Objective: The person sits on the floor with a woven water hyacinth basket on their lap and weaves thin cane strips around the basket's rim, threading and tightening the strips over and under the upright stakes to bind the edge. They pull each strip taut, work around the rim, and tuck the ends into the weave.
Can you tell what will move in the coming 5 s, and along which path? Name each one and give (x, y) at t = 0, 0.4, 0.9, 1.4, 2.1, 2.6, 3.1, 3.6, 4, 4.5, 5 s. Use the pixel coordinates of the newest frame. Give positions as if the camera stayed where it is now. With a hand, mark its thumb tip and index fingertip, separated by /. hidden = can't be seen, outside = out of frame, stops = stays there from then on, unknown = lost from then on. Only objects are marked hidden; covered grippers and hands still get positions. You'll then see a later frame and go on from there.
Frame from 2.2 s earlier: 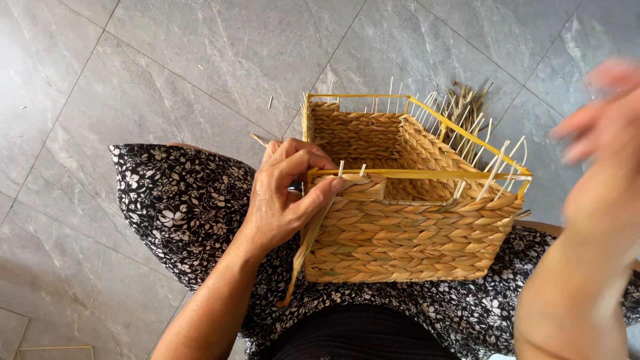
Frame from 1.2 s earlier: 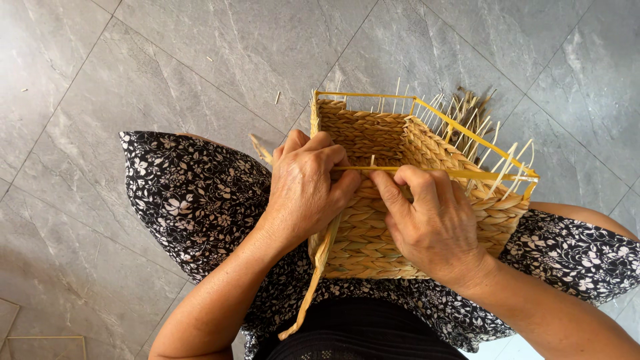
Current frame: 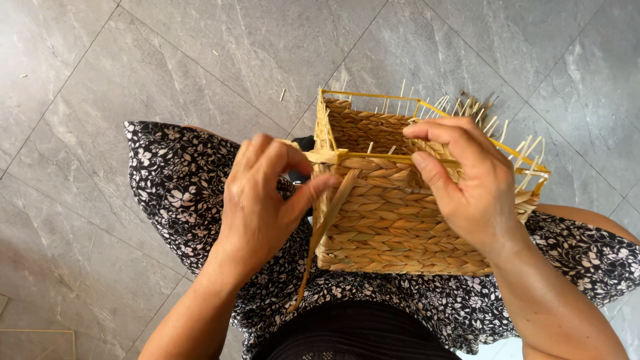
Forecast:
woven water hyacinth basket with yellow wire frame: (415, 188) (411, 192) (416, 192) (430, 187) (359, 155) (352, 164) (353, 161) stops
long pair of water hyacinth weaving strands: (300, 152) (269, 149) (321, 136) (370, 124) (374, 180) (365, 189) (332, 179) (328, 181) (334, 179) (338, 178) (343, 174)
short water hyacinth weaving strand: (320, 230) (316, 183) (315, 150) (385, 126) (441, 179) (438, 177) (471, 153) (450, 90) (474, 131) (441, 168) hidden
left hand: (340, 187)/(310, 168) (332, 184)/(318, 169) (334, 154)/(323, 143) (248, 77)/(248, 72) (267, 132)/(249, 133) (266, 141)/(238, 125) (442, 193)/(448, 184) (463, 145)/(462, 139) (444, 141)/(439, 133) (424, 152)/(418, 141) (449, 153)/(446, 140)
right hand: (409, 156)/(406, 133) (355, 160)/(345, 126) (342, 158)/(344, 129) (450, 128)/(456, 121) (476, 134)/(471, 126) (469, 143)/(465, 135) (460, 134)/(464, 128) (457, 136)/(460, 129) (455, 144)/(458, 137) (459, 132)/(460, 131) (457, 131)/(457, 130)

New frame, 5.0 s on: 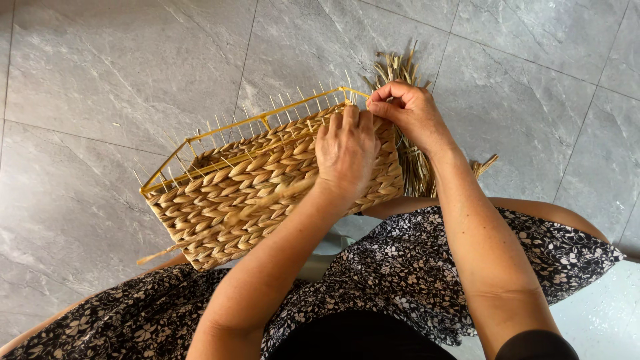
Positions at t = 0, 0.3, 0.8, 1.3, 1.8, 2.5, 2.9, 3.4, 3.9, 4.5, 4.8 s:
long pair of water hyacinth weaving strands: (270, 200) (273, 177) (247, 142) (258, 91) (263, 119) (243, 119) (239, 120) (236, 122) (245, 124) (331, 208) (326, 207)
short water hyacinth weaving strand: hidden hidden hidden hidden hidden hidden hidden (326, 109) (309, 94) (316, 95) (340, 82)
left hand: (371, 133)/(360, 122) (358, 126)/(348, 114) (330, 125)/(306, 106) (354, 113)/(343, 114) (347, 134)/(343, 108) (339, 143)/(337, 131) (325, 124)/(327, 120) (333, 152)/(322, 132) (323, 147)/(321, 138) (329, 153)/(325, 148) (345, 122)/(342, 118)
right hand: (371, 106)/(372, 104) (379, 102)/(374, 98) (358, 118)/(359, 110) (363, 111)/(361, 102) (360, 113)/(354, 107) (357, 111)/(359, 105) (347, 129)/(341, 113) (347, 113)/(351, 106) (348, 114)/(353, 105) (350, 114)/(352, 105) (355, 111)/(352, 104)

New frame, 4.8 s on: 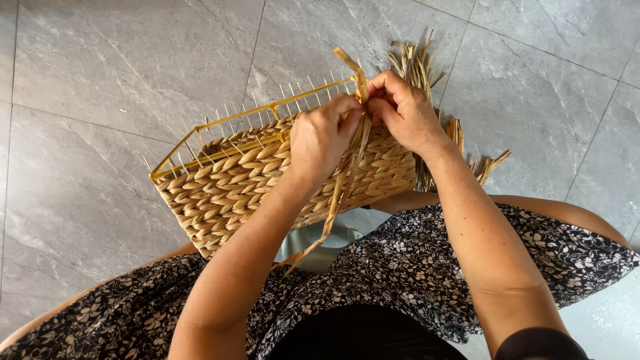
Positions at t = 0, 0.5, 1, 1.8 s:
short water hyacinth weaving strand: (355, 72) (328, 127) (316, 130) (315, 122)
left hand: (359, 114)/(355, 110) (321, 132)/(309, 136) (291, 141)/(290, 136) (290, 139)/(290, 135)
right hand: (369, 102)/(367, 96) (352, 113)/(355, 109) (512, 105)/(506, 95) (453, 143)/(456, 139)

